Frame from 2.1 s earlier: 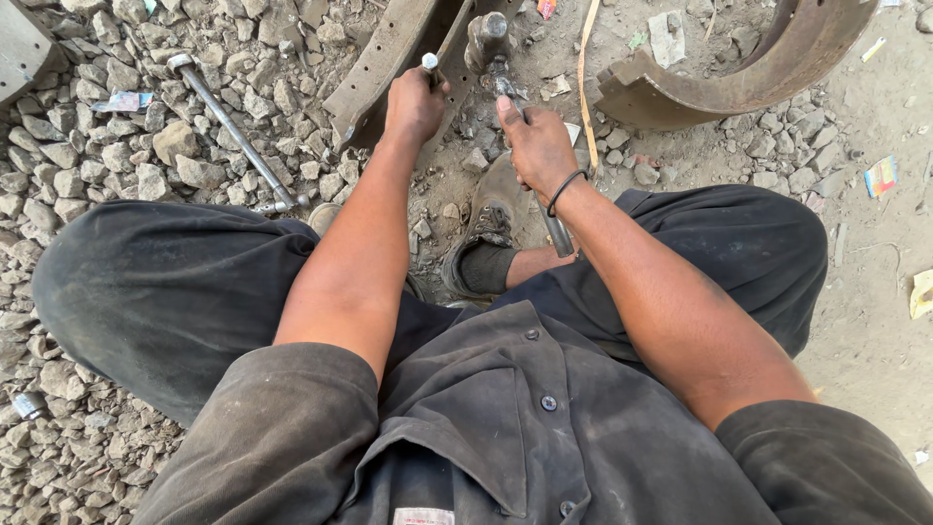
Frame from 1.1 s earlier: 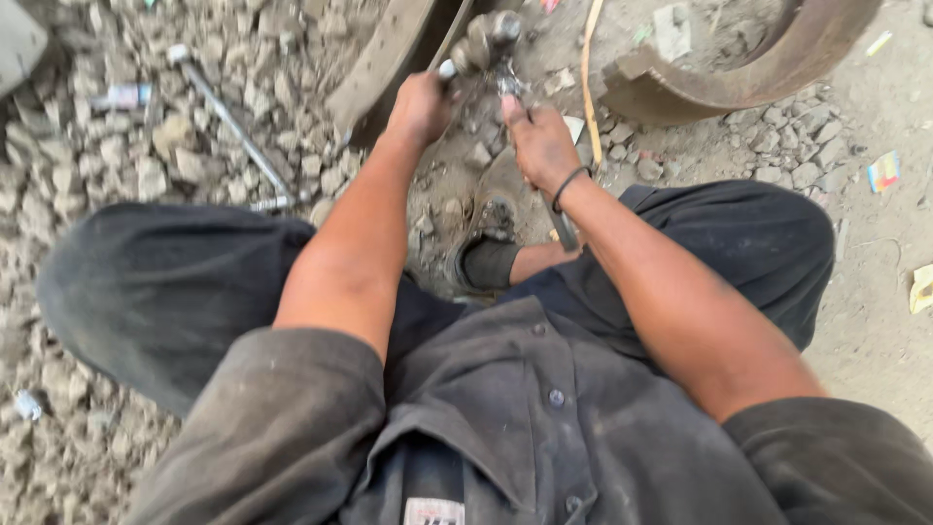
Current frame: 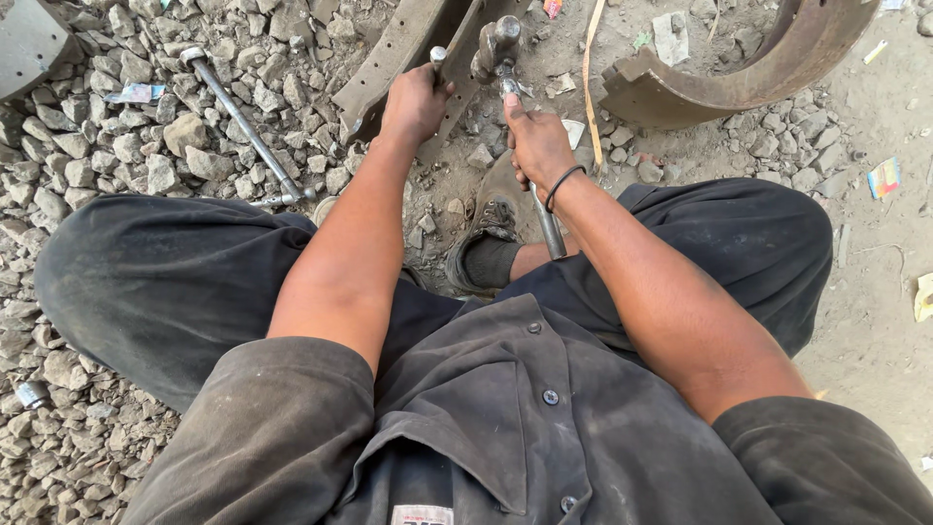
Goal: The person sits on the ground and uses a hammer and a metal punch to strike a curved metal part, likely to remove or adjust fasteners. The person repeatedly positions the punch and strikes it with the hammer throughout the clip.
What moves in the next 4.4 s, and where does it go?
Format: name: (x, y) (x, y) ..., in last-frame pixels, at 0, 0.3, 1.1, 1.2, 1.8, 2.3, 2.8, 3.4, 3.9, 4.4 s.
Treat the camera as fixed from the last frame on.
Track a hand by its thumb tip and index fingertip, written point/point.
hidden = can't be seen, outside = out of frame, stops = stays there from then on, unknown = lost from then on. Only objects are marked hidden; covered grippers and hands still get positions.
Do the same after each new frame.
metal-handled hammer: (513, 105) (511, 107) (514, 97) (536, 61) (528, 119) (547, 128) (567, 103) (557, 97) stops
steel punch: (436, 73) (438, 76) (443, 83) (447, 85) (445, 93) (451, 75) (450, 139) (450, 207) stops
curved grey-brown brake shoe: (415, 51) (415, 51) (415, 51) (415, 51) (415, 51) (415, 51) (415, 51) (415, 51) outside (437, 32)
left hand: (450, 83)/(438, 83) (452, 84)/(441, 84) (457, 95)/(448, 93) (461, 97)/(450, 92) (457, 105)/(449, 97) (472, 92)/(460, 95) (459, 220)/(457, 216) (483, 105)/(480, 98) (464, 96)/(422, 44) (435, 99)/(406, 81)
right hand: (510, 93)/(514, 143) (508, 98)/(513, 147) (512, 85)/(513, 137) (547, 66)/(528, 107) (516, 111)/(521, 152) (531, 121)/(532, 120) (569, 89)/(564, 92) (543, 92)/(556, 94) (567, 84)/(575, 86) (560, 79)/(568, 84)

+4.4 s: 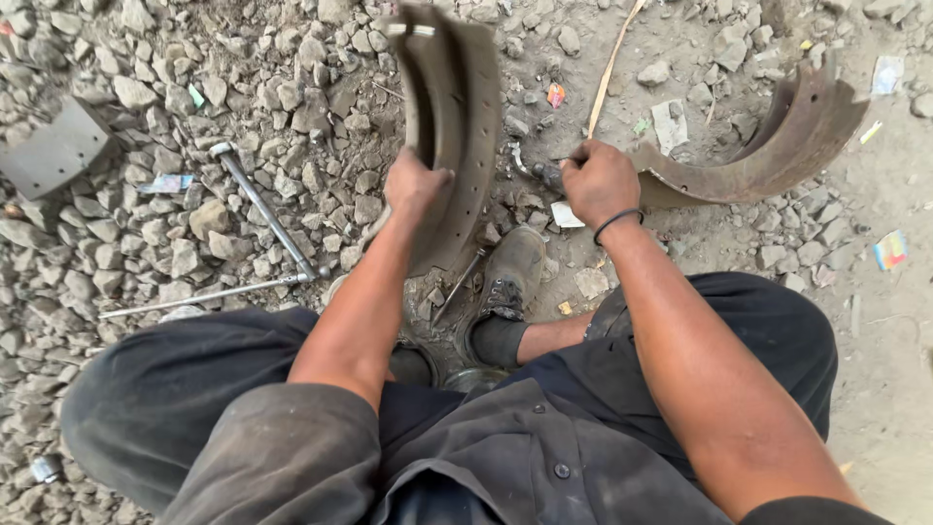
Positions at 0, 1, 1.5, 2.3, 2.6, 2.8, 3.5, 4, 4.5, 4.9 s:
metal-handled hammer: (566, 174) (552, 173) (569, 176) (560, 194) (557, 196) (562, 145) (552, 112) (624, 109) (708, 97) (558, 129)
steel punch: (459, 286) (459, 286) hidden hidden (434, 132) (415, 105) (451, 85) (460, 85) (458, 89) (466, 94)
curved grey-brown brake shoe: (449, 143) (412, 141) (393, 138) stops
left hand: (446, 171)/(418, 154) (416, 129)/(391, 115) (487, 280)/(483, 268) (510, 229)/(502, 217) (461, 126)/(452, 117) (438, 98)/(436, 96) (457, 89)/(456, 90) (460, 86)/(460, 96) (462, 90)/(461, 92) (470, 87)/(471, 86)
right hand: (565, 161)/(572, 164) (550, 160)/(561, 161) (572, 144)/(582, 146) (539, 183)/(536, 182) (531, 200)/(534, 209) (535, 159)/(539, 171) (533, 154)/(541, 162) (633, 146)/(588, 163) (720, 160)/(632, 153) (566, 122)/(557, 177)

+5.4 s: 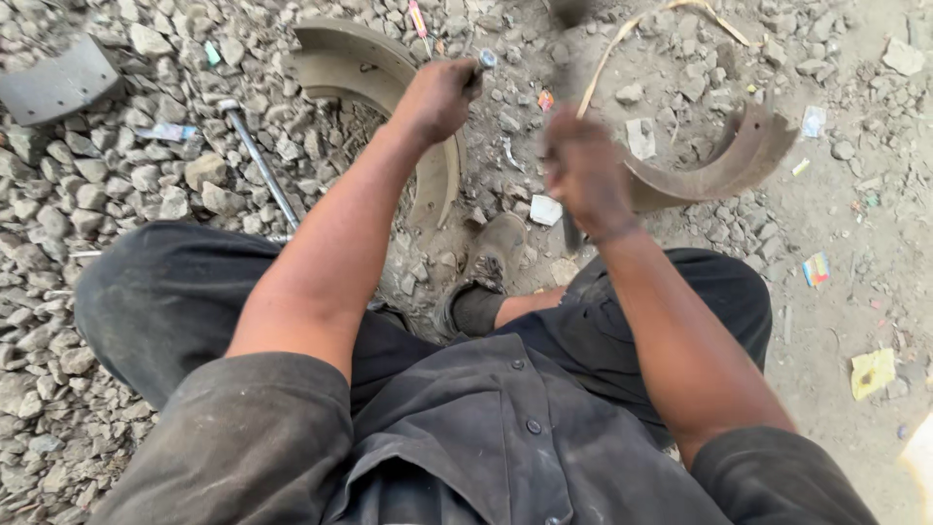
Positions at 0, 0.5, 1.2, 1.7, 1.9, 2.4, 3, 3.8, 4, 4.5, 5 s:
metal-handled hammer: (566, 95) (738, 53) (672, 68) (700, 69) (566, 101) (746, 70) (642, 64) (542, 127) (513, 149) (511, 140) (527, 193)
steel punch: (475, 76) (475, 74) (474, 77) (473, 77) (470, 77) (467, 79) (470, 83) (472, 92) (459, 106) (450, 120) (416, 96)
left hand: (470, 84)/(468, 89) (473, 84)/(469, 85) (473, 86)/(468, 84) (469, 84)/(466, 86) (468, 85)/(464, 88) (471, 86)/(463, 85) (474, 90)/(467, 86) (473, 99)/(471, 97) (466, 106)/(465, 101) (466, 115)/(454, 114) (445, 73)/(442, 96)
right hand: (605, 102)/(560, 133) (679, 113)/(608, 113) (638, 116)/(588, 116) (699, 112)/(624, 108) (577, 107)/(546, 132) (707, 117)/(638, 106) (654, 105)/(602, 130) (544, 138)/(535, 175) (514, 150)/(515, 186) (503, 151)/(506, 184) (506, 186)/(511, 195)

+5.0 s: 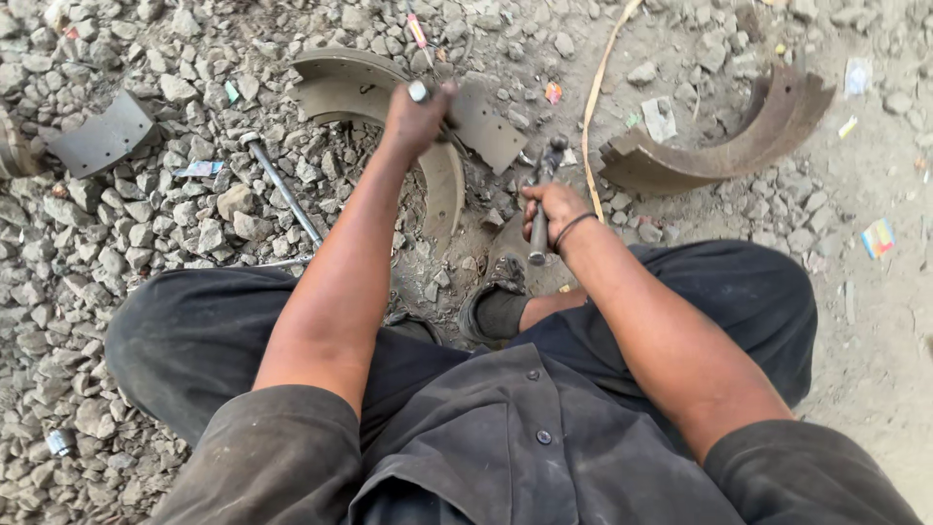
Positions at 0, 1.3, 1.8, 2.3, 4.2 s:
metal-handled hammer: (544, 190) (517, 185) outside (444, 3) (427, 15)
steel punch: (423, 108) (367, 8) (372, 6) (385, 2) (389, 7)
left hand: (448, 81)/(448, 104) outside/(378, 0) outside/(397, 14) outside outside/(404, 16)
right hand: (521, 185)/(528, 193) (501, 205)/(513, 209) outside/(479, 7) outside/(458, 59) (435, 2)/(446, 35)

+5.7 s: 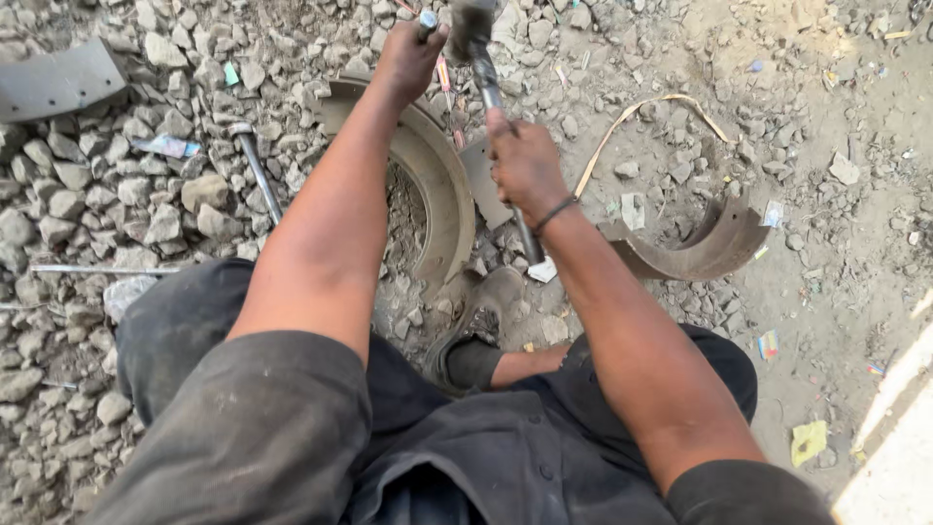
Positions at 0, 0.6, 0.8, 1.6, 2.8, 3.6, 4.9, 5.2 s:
metal-handled hammer: (493, 109) (500, 77) (516, 87) (508, 97) (531, 249) (503, 263) stops
steel punch: (421, 36) (426, 39) (427, 38) (440, 82) (340, 134) (401, 172) (329, 132) (341, 120)
perforated brake lining piece: hidden hidden hidden (373, 79) (364, 117) (339, 112) (369, 118) (368, 120)
left hand: (455, 22)/(442, 43) (458, 20)/(440, 47) (461, 13)/(446, 35) (456, 74)/(453, 69) (356, 93)/(359, 98) (419, 166)/(402, 147) (357, 111)/(351, 102) (378, 117)/(347, 104)
right hand: (495, 101)/(494, 146) (509, 69)/(504, 78) (523, 80)/(512, 127) (511, 102)/(504, 149) (508, 252)/(514, 246) (474, 295)/(476, 284) (467, 276)/(476, 263) (460, 272)/(472, 240)

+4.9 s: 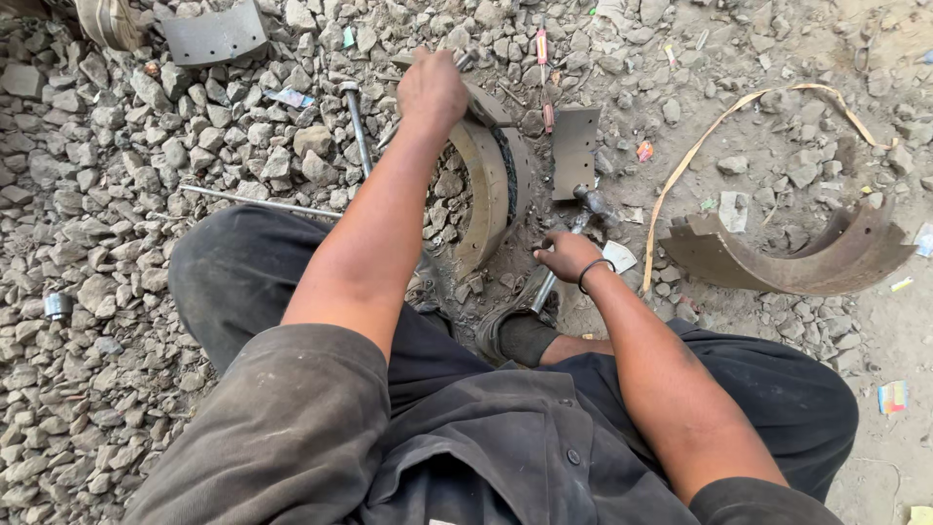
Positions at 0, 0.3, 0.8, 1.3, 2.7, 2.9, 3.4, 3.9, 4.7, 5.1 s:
steel punch: (426, 99) (438, 88) (450, 80) (460, 77) hidden (424, 71) (425, 115) (437, 129) (437, 116) (520, 89)
left hand: (453, 80)/(449, 72) (472, 87)/(445, 74) (488, 107)/(453, 76) (494, 95)/(460, 76) outside (438, 57)/(438, 67) (458, 98)/(467, 93) (472, 112)/(474, 110) (473, 97)/(477, 100) (540, 81)/(537, 88)
right hand: (535, 256)/(546, 246) (528, 250)/(546, 222) (478, 268)/(498, 204) (485, 288)/(498, 208) (478, 273)/(477, 215) (486, 250)/(481, 212) (543, 209)/(558, 191) (573, 154)/(570, 108) (581, 180)/(606, 190) (549, 242)/(557, 251)

